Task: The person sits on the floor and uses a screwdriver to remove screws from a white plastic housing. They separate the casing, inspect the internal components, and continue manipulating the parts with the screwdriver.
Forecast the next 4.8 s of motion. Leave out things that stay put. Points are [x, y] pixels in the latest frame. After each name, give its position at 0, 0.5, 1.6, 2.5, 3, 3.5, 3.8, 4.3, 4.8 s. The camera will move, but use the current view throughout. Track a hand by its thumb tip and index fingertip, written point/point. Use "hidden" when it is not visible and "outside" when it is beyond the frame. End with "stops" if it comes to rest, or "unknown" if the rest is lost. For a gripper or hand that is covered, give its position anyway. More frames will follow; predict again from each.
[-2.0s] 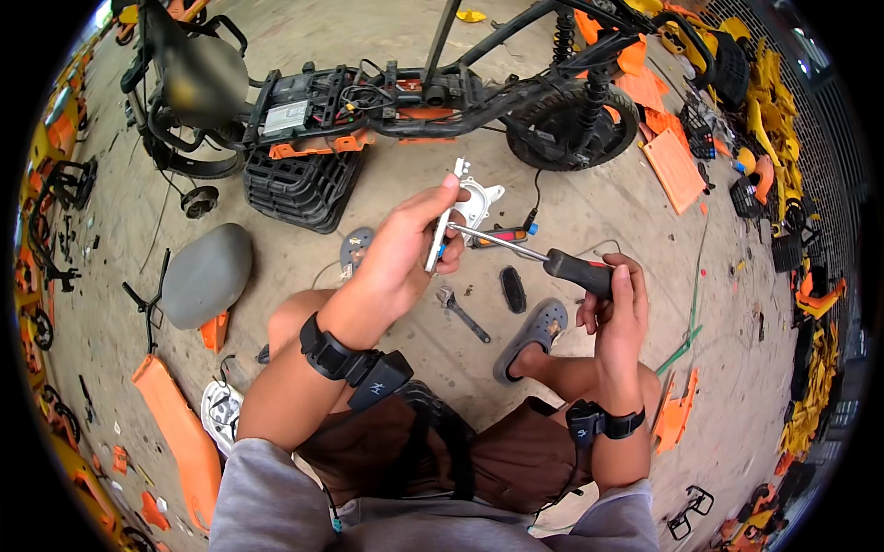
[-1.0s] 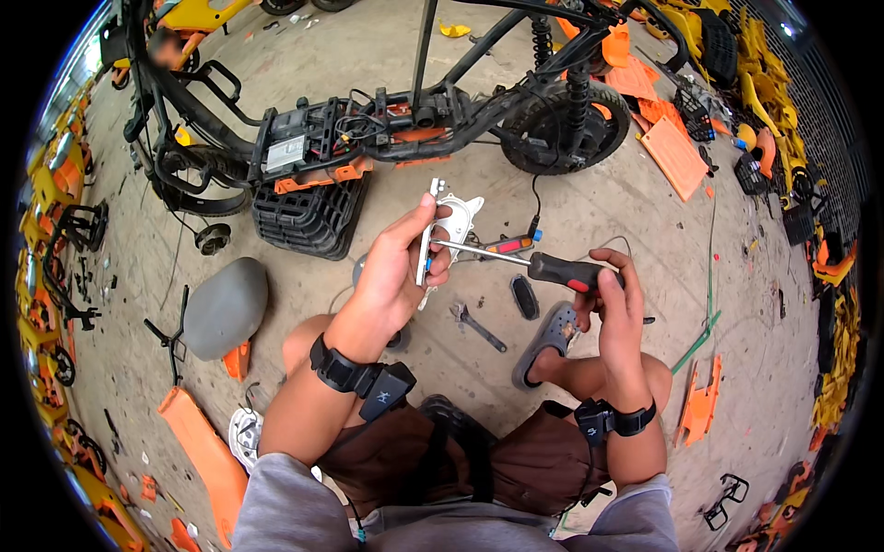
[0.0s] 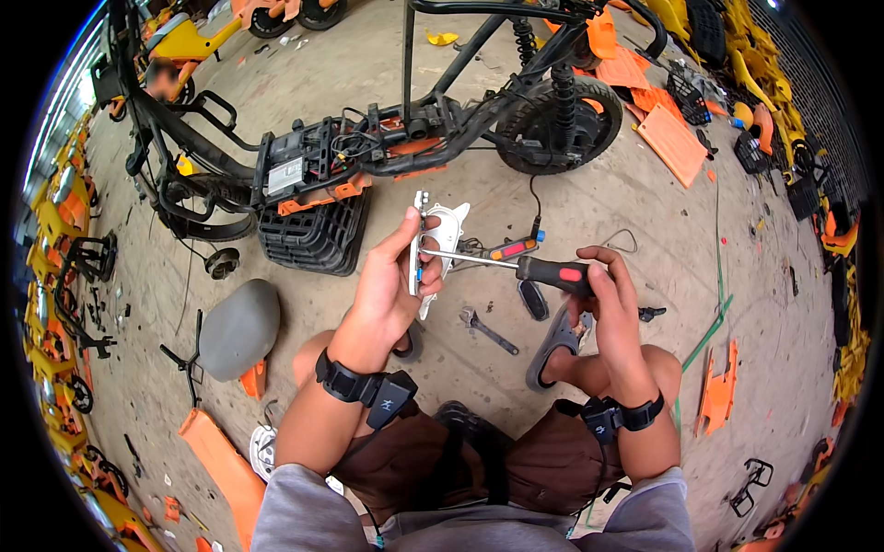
slim white panel with blue component: [416, 244] [416, 245] [440, 246] [422, 241] [430, 251] [428, 256] [424, 251] [432, 256] [424, 253]
left hand: [409, 210]/[440, 224] [408, 211]/[439, 224] [434, 218]/[461, 230] [409, 214]/[441, 224] [418, 217]/[449, 233] [419, 223]/[448, 241] [412, 218]/[445, 234] [423, 220]/[452, 237] [415, 219]/[444, 235]
right hand: [589, 268]/[581, 254] [588, 273]/[584, 257] [590, 272]/[592, 250] [584, 253]/[568, 258] [589, 280]/[605, 252] [597, 281]/[594, 251] [588, 281]/[595, 245] [602, 274]/[608, 235] [593, 272]/[596, 242]

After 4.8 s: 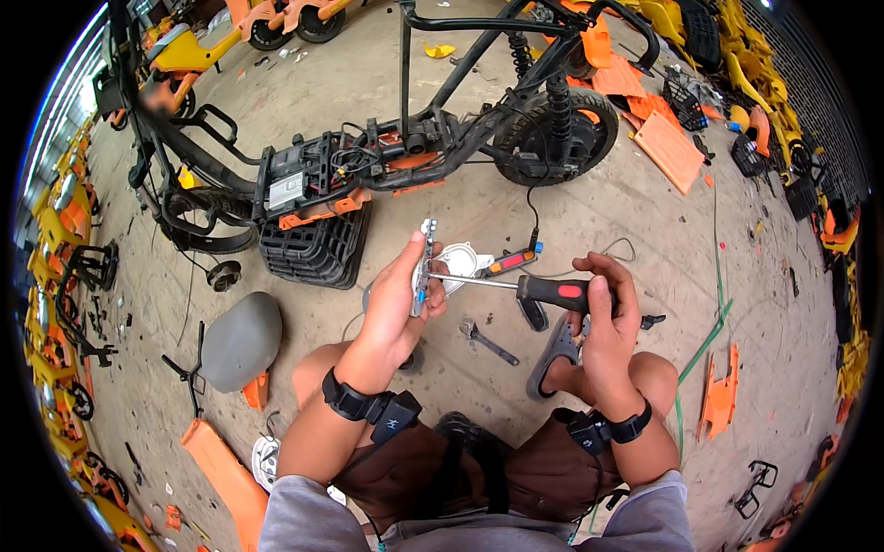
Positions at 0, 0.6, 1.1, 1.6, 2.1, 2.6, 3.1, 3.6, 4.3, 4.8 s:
black and red screwdriver: [528, 287] [522, 287] [537, 284] [544, 280] [547, 276] [544, 273] [547, 279] [548, 281] [551, 281] [555, 274]
slim white panel with blue component: [423, 268] [415, 266] [422, 267] [399, 266] [406, 268] [410, 268] stops
left hand: [413, 235]/[441, 250] [405, 234]/[434, 245] [412, 234]/[441, 249] [413, 251]/[428, 255] [425, 263]/[437, 259] [431, 261]/[443, 265] stops
right hand: [588, 285]/[591, 254] [583, 288]/[585, 254] [598, 287]/[603, 257] [609, 280]/[610, 254] [609, 280]/[610, 259] [603, 284]/[610, 265] [607, 290]/[617, 268] [608, 291]/[618, 269] [609, 289]/[619, 269] [617, 278]/[619, 259]

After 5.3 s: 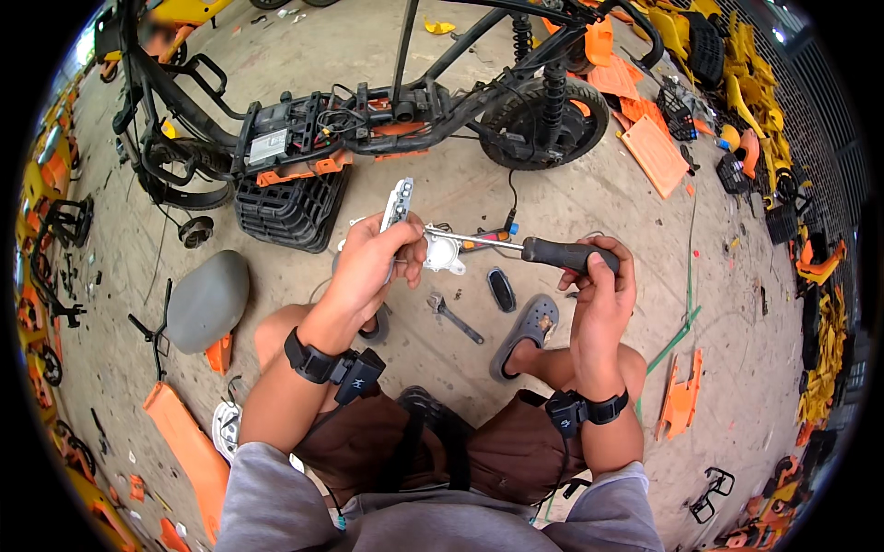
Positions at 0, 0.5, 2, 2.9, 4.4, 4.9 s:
black and red screwdriver: [533, 250] [526, 250] hidden [507, 257] [495, 262] [503, 261]
left hand: [415, 226]/[420, 233] [413, 226]/[419, 232] [364, 174]/[395, 231] [363, 174]/[391, 233] [365, 179]/[393, 227] [376, 183]/[403, 227]

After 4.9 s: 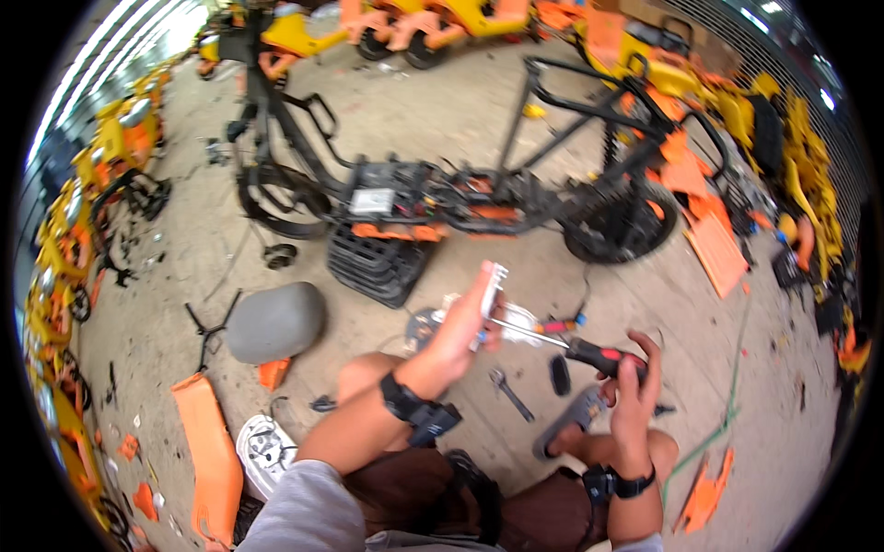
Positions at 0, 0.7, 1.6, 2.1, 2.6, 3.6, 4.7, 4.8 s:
black and red screwdriver: [577, 349] [558, 341] [586, 355] [586, 360] [573, 351] [549, 347] [568, 358] [570, 357]
slim white panel with blue component: [488, 304] [471, 302] [504, 303] [504, 307] [491, 306] [465, 307] [497, 307] [499, 304]
left hand: [485, 265]/[500, 307] [463, 260]/[488, 302] [502, 260]/[522, 299] [503, 263]/[522, 303] [491, 266]/[512, 304] [463, 271]/[481, 302] [493, 277]/[507, 311] [495, 278]/[509, 311]
right hand: [626, 358]/[633, 332] [602, 354]/[615, 325] [630, 376]/[647, 344] [626, 380]/[645, 345] [611, 367]/[622, 342] [586, 357]/[594, 338] [588, 380]/[611, 357] [589, 378]/[612, 355]

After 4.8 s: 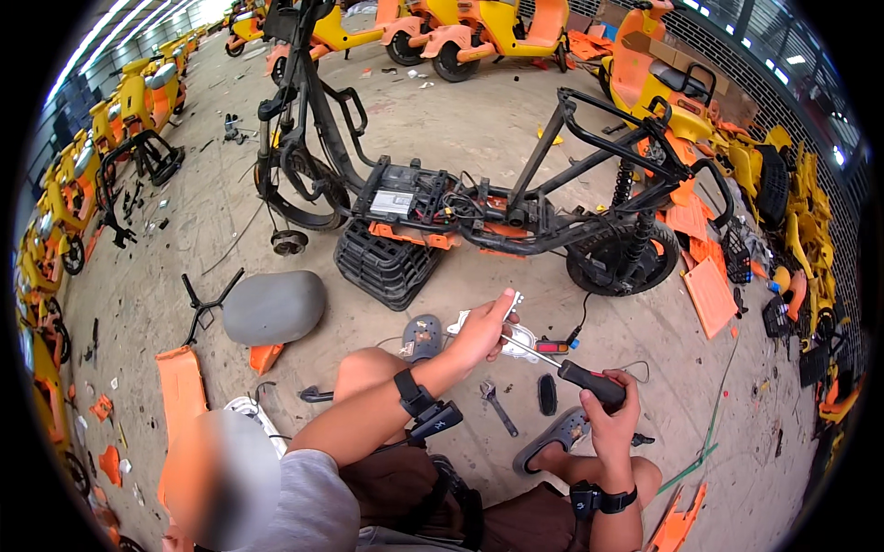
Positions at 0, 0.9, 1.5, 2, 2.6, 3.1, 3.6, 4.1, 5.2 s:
black and red screwdriver: [568, 371] [585, 370] [586, 372] [582, 368] [569, 356] [565, 361] [561, 366] [562, 360] [573, 354]
slim white panel with blue component: [507, 315] [529, 308] [534, 312] [523, 310] [485, 318] [482, 319] [492, 317] [480, 307] [512, 316]
left hand: [508, 290]/[515, 323] [528, 287]/[535, 320] [532, 291]/[536, 325] [525, 285]/[529, 320] [505, 285]/[511, 309] [503, 290]/[514, 311] [500, 281]/[512, 308] [500, 268]/[506, 295] [518, 283]/[516, 317]
right hand: [583, 392]/[606, 374] [598, 397]/[627, 369] [608, 391]/[626, 372] [620, 380]/[623, 366] [604, 377]/[614, 358] [608, 365]/[607, 354] [588, 382]/[604, 365] [592, 362]/[603, 354] [604, 360]/[603, 355]

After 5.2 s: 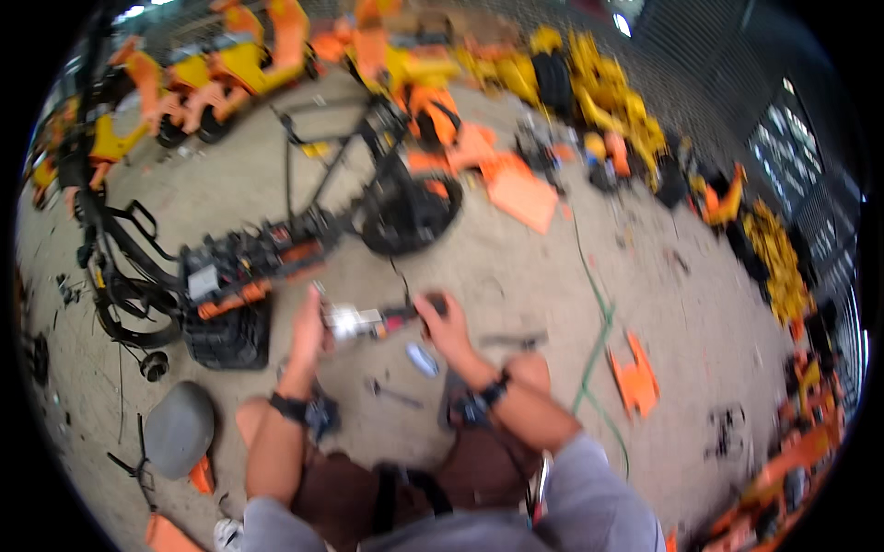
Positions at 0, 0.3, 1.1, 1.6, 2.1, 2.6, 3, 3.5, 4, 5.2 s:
black and red screwdriver: [391, 313] [383, 300] [392, 311] [385, 317] [381, 313] [378, 318] [377, 322] [373, 322] [371, 323] [363, 320]
slim white panel with blue component: [325, 315] [319, 303] [315, 325] [308, 329] [308, 328] [300, 329] [301, 332] [297, 328] [293, 329] [282, 331]
left hand: [311, 287]/[329, 314] [303, 281]/[326, 301] [301, 293]/[327, 309] [296, 298]/[322, 314] [296, 300]/[322, 316] [288, 297]/[313, 314] [288, 302]/[311, 316] [282, 299]/[306, 312] [280, 300]/[302, 311] [270, 303]/[291, 314]
right hand: [417, 302]/[418, 298] [413, 280]/[415, 282] [430, 297]/[430, 281] [424, 305]/[424, 280] [421, 307]/[421, 272] [415, 303]/[416, 287] [409, 314]/[409, 291] [407, 317]/[406, 294] [410, 317]/[403, 304] [390, 315]/[395, 294]

